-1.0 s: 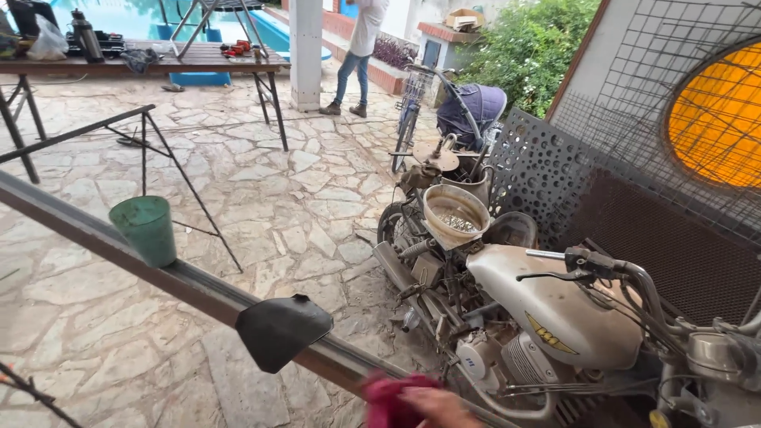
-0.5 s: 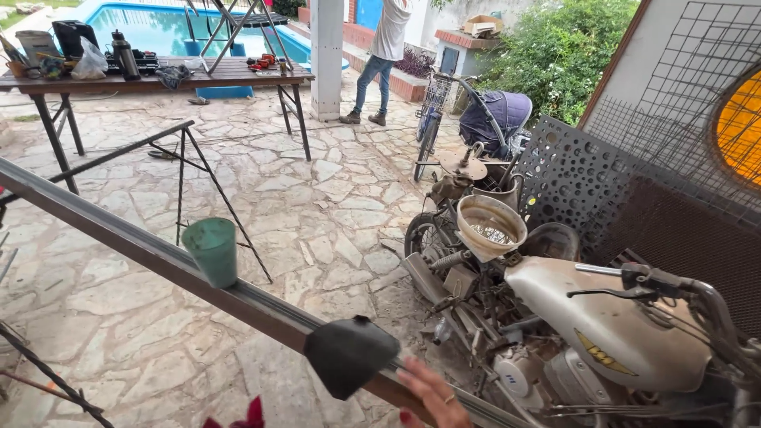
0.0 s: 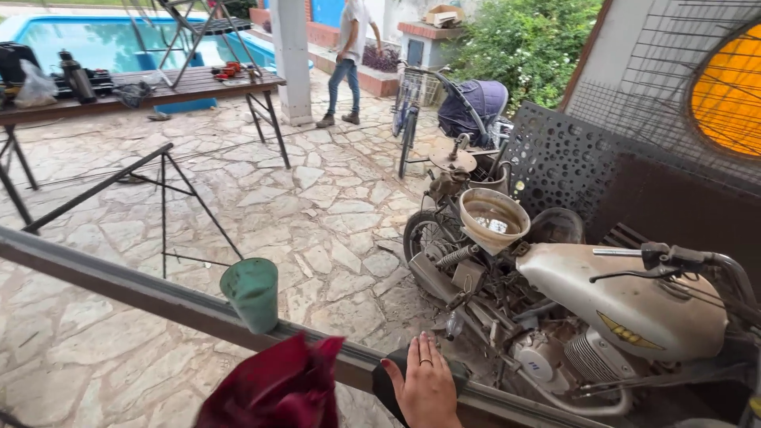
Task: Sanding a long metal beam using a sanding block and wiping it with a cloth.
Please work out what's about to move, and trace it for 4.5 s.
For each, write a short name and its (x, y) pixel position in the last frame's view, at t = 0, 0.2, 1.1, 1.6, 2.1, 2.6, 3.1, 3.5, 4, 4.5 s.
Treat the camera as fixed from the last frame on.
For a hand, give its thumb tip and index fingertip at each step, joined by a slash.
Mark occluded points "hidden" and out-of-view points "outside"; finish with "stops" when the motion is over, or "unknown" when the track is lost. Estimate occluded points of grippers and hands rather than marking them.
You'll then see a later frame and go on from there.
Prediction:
black sandpaper sheet: (416, 383) (419, 381) (442, 387) (446, 388) stops
right hand: (384, 362)/(417, 336) (384, 363)/(418, 339) (410, 379)/(436, 346) (412, 385)/(437, 349) (412, 387)/(437, 349) (411, 387)/(437, 349) (411, 387)/(437, 349) (411, 387)/(437, 349) (409, 387)/(435, 348) (392, 424)/(431, 361)

